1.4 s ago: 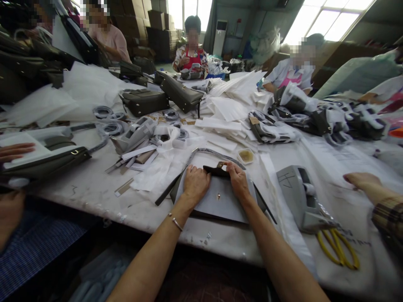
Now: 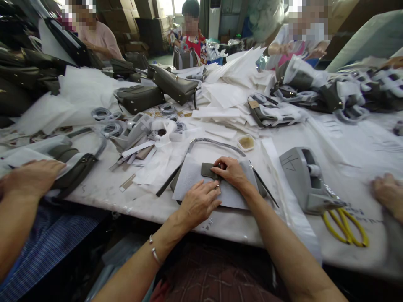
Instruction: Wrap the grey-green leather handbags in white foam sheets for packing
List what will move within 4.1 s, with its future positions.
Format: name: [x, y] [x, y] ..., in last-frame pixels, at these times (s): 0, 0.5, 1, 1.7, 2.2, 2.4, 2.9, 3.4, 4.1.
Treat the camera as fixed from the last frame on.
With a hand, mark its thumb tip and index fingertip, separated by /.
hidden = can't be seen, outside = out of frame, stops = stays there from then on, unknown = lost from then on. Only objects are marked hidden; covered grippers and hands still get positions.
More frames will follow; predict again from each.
left hand: [220, 200]/[222, 192] [219, 206]/[221, 194] [218, 205]/[220, 195] [224, 212]/[219, 197] [220, 208]/[221, 198] [218, 205]/[222, 195] [217, 203]/[223, 192] [216, 201]/[223, 192] [213, 198]/[222, 191]
right hand: [212, 169]/[215, 167] [217, 188]/[214, 189] [216, 186]/[216, 188] [218, 189]/[218, 191] unknown

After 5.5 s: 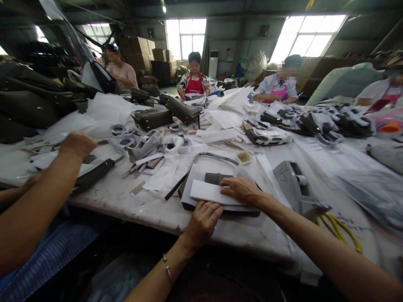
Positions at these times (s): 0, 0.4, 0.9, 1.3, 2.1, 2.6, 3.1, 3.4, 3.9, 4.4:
left hand: [218, 214]/[226, 209] [223, 206]/[221, 189] [219, 206]/[221, 191] [223, 205]/[225, 189] [220, 204]/[230, 194] [223, 205]/[231, 195] [225, 207]/[231, 196] [225, 206]/[230, 195] [227, 204]/[229, 196] [228, 200]/[230, 198]
right hand: [222, 190]/[221, 186] [224, 191]/[222, 188] [227, 212]/[222, 190] [228, 211]/[222, 191] [230, 210]/[227, 188] [233, 208]/[228, 190] [278, 199]/[281, 202] [268, 181]/[270, 185] [194, 158]/[194, 156] [185, 168]/[186, 171]

